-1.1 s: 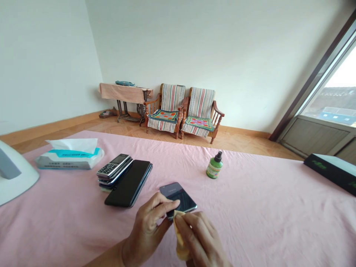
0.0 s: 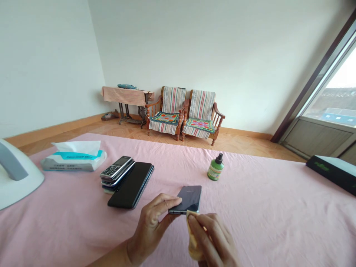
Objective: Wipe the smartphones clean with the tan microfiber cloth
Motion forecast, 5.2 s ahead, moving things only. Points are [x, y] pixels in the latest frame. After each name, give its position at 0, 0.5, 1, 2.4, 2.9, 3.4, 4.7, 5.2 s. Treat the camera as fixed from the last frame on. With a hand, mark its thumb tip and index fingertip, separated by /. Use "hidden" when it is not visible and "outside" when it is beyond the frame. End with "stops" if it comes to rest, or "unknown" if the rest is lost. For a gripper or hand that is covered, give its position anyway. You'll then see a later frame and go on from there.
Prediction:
tan microfiber cloth: [193, 237] [187, 235] [202, 228] [189, 215] [187, 206] [185, 195] stops
teal-backed smartphone: [187, 200] [188, 203] [189, 212] [188, 213] [189, 216] stops
left hand: [181, 212]/[185, 202] [180, 217]/[186, 206] [180, 232]/[192, 228] [183, 240]/[187, 234] [177, 230]/[178, 238] [177, 229]/[177, 239] [178, 232]/[185, 233] [178, 230]/[186, 231]
right hand: [196, 236]/[186, 221] [192, 236]/[180, 226] [205, 224]/[193, 211] [193, 214]/[189, 220] [190, 205]/[186, 211] [188, 193]/[184, 201] [187, 191]/[180, 196] [186, 192]/[179, 198]

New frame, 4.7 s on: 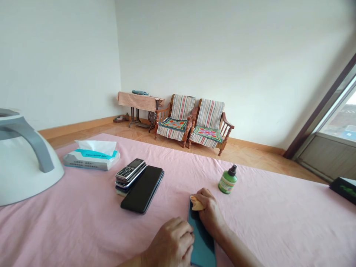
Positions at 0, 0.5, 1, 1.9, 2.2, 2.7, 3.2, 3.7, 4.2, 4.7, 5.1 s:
tan microfiber cloth: [196, 204] [196, 204] [196, 216] [198, 202] [196, 215] [201, 245] outside [202, 250] [209, 215] [211, 231] [209, 212]
left hand: [190, 245]/[198, 247] [190, 243]/[199, 245] [191, 245]/[198, 251] [191, 244]/[198, 249] [195, 261]/[198, 239] outside/[197, 220] [192, 263]/[196, 218] outside/[197, 218] stops
right hand: [198, 201]/[191, 205] [197, 202]/[190, 207] [197, 211]/[191, 218] [201, 202]/[194, 204] [197, 212]/[189, 217] [197, 240]/[190, 244] outside [202, 247]/[193, 246] [211, 214]/[202, 211] [213, 230]/[201, 225] [211, 212]/[201, 207]

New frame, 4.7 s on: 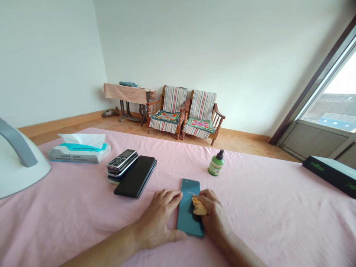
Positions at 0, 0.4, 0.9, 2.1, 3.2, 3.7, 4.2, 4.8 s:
tan microfiber cloth: [199, 207] [198, 192] [194, 190] [189, 187] [189, 186] [187, 186] [185, 184] [181, 185]
right hand: [201, 206]/[191, 203] [200, 192]/[191, 189] [197, 191]/[189, 191] [193, 187]/[187, 190] [193, 187]/[187, 188] [189, 184]/[183, 186] [188, 184]/[182, 186] [185, 182]/[180, 188]

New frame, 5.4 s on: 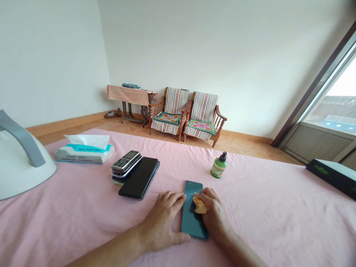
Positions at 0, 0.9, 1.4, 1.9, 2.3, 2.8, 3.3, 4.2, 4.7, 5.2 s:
tan microfiber cloth: [200, 205] [190, 192] [190, 208] [207, 235] [206, 206] [209, 200] [216, 216] [238, 202] [242, 199] [239, 200]
teal-backed smartphone: [194, 208] [194, 208] [194, 208] [194, 208] [194, 208] [191, 204] [193, 201] [209, 206] [241, 215] [237, 218]
left hand: [192, 246]/[190, 200] [193, 248]/[191, 200] [189, 243]/[188, 195] [192, 249]/[191, 202] [190, 240]/[196, 215] [178, 232]/[191, 205] [178, 221]/[191, 203] [203, 207]/[194, 209] [239, 239]/[231, 219] [228, 251]/[228, 227]
right hand: [201, 203]/[193, 204] [193, 191]/[187, 191] [192, 206]/[184, 208] [197, 227]/[194, 236] [201, 209]/[199, 214] [201, 195]/[198, 195] [207, 211]/[202, 212] [232, 198]/[228, 193] [236, 198]/[232, 191] [234, 198]/[230, 194]

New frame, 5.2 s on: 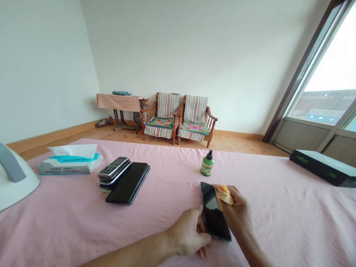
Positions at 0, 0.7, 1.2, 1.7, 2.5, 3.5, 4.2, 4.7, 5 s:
tan microfiber cloth: [224, 194] [213, 203] [212, 204] [211, 205] [207, 207] [199, 211] [194, 206] [193, 200] [187, 203]
black smartphone: [128, 182] [128, 182] [130, 182] [129, 186] [158, 220] [183, 217] stops
left hand: [214, 244]/[214, 222] [128, 188]/[120, 177] [127, 198]/[121, 182] [127, 197]/[119, 181] [146, 264]/[156, 199] [177, 262]/[180, 212] [180, 261]/[184, 216] [181, 260]/[185, 219] [181, 261]/[184, 220]
right hand: [218, 193]/[215, 190] [207, 202]/[204, 198] [205, 202]/[203, 200] [205, 201]/[202, 200] [201, 206]/[199, 209] [197, 209]/[192, 212] [197, 202]/[189, 204] [197, 199]/[188, 200] [192, 199]/[182, 201]

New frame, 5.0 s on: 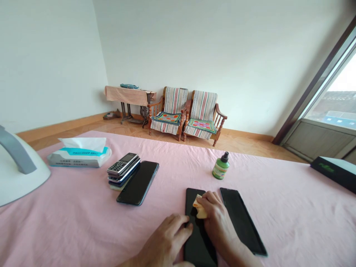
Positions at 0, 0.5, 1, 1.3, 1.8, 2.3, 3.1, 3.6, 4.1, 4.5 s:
tan microfiber cloth: [200, 207] [196, 201] [195, 199] [192, 198] [190, 204] [195, 200] [196, 198] [192, 199] [190, 198] [191, 204]
left hand: outside/[198, 227] outside/[197, 227] outside/[196, 228] outside/[198, 227] outside/[197, 236] outside/[195, 238] outside/[196, 243] outside/[197, 241] outside/[197, 241] outside/[195, 239]
right hand: [206, 204]/[195, 204] [202, 202]/[191, 203] [202, 200]/[189, 199] [198, 200]/[185, 197] [197, 202]/[184, 199] [204, 203]/[191, 198] [205, 202]/[192, 195] [201, 198]/[188, 194] [197, 198]/[186, 196] [199, 206]/[186, 206]

